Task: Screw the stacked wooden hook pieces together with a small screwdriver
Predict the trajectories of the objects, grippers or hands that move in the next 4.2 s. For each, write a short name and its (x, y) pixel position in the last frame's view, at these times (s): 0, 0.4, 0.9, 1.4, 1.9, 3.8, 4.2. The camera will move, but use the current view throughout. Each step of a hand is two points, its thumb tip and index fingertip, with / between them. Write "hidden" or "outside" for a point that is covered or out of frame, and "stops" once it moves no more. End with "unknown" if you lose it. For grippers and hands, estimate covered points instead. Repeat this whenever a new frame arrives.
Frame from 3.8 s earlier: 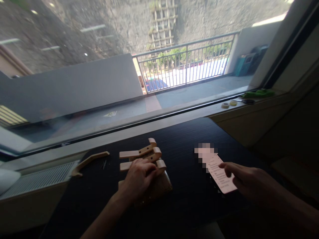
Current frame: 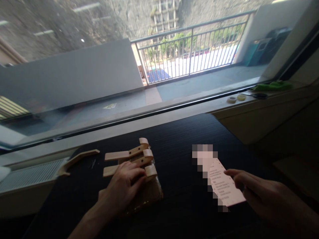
right hand: (242, 186)/(231, 183) (243, 185)/(230, 181) (241, 181)/(231, 183) (241, 184)/(232, 185) (240, 185)/(231, 187) (247, 194)/(234, 188) unknown

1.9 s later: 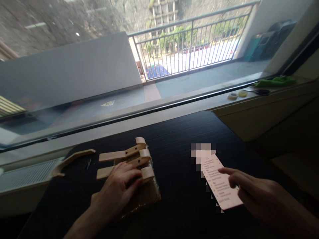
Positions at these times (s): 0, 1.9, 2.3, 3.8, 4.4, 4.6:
right hand: (242, 187)/(231, 189) (249, 196)/(235, 190) unknown

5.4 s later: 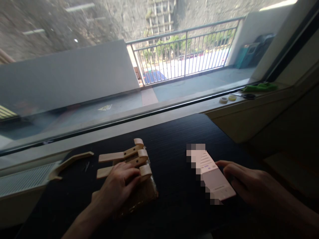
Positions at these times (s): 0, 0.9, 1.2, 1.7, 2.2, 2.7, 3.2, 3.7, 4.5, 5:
right hand: (232, 177)/(220, 175) (228, 172)/(219, 172) (226, 169)/(218, 170) (226, 168)/(217, 169) (227, 173)/(220, 174) (225, 169)/(219, 172) (225, 170)/(218, 172) (221, 165)/(212, 164) (227, 167)/(220, 170) (227, 168)/(221, 171)

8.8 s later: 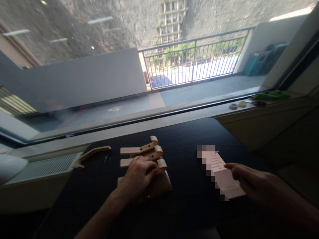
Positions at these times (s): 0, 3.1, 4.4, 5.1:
right hand: (240, 179)/(233, 178) (232, 179)/(224, 182) (229, 175)/(217, 176) (228, 172)/(216, 174)

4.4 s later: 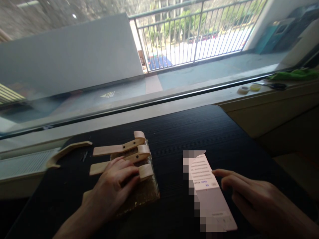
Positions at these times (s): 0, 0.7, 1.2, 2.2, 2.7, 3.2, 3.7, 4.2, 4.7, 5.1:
right hand: (236, 187)/(219, 187) (235, 183)/(217, 184) (236, 183)/(218, 181) (235, 183)/(217, 181) (232, 182)/(216, 183) (232, 182)/(217, 183) (233, 184)/(218, 186) (228, 187)/(218, 192) (230, 182)/(216, 183) (231, 178)/(215, 176)

